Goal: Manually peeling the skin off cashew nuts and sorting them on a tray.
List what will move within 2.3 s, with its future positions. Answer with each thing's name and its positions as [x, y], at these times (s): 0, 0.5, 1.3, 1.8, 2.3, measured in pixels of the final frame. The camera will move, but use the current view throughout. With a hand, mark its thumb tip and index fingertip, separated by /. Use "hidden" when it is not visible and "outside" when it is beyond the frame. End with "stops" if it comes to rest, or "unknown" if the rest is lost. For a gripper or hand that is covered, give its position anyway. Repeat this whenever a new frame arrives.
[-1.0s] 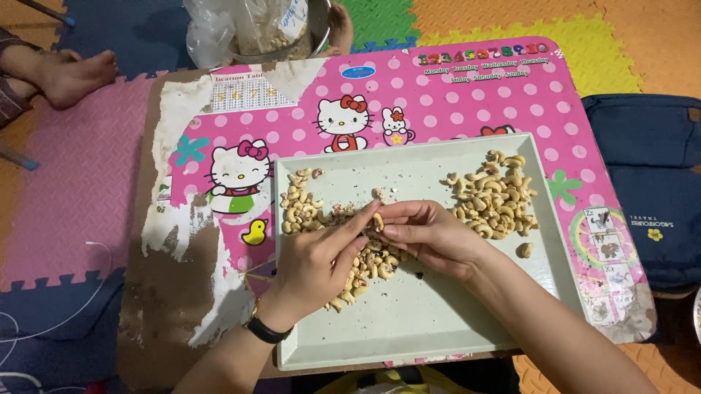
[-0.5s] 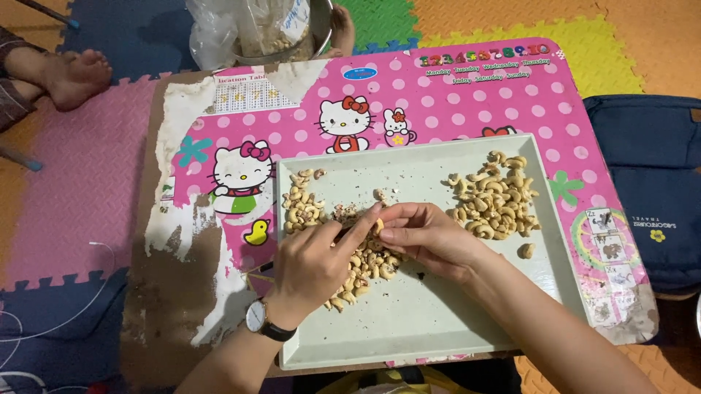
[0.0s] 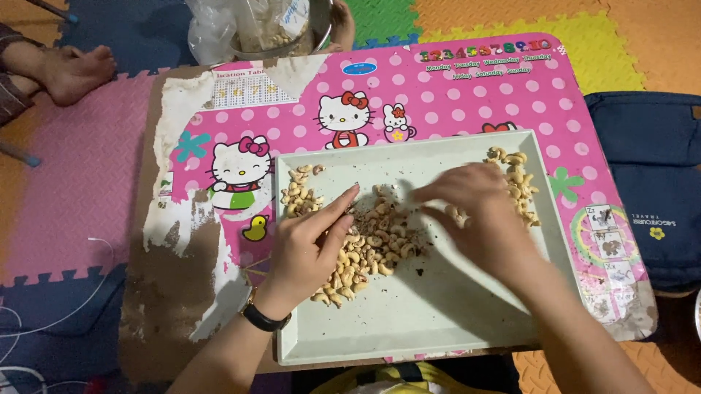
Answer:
small peeling knife: [347, 209] [349, 210] [359, 217] hidden hidden
left hand: [343, 213]/[354, 189] [342, 214]/[355, 192] [348, 230]/[367, 195] [360, 236]/[381, 209] [363, 244]/[386, 213]
right hand: [424, 205]/[411, 199] [400, 247]/[389, 238] [386, 230]/[376, 211] [390, 221]/[380, 209] [390, 223]/[384, 212]

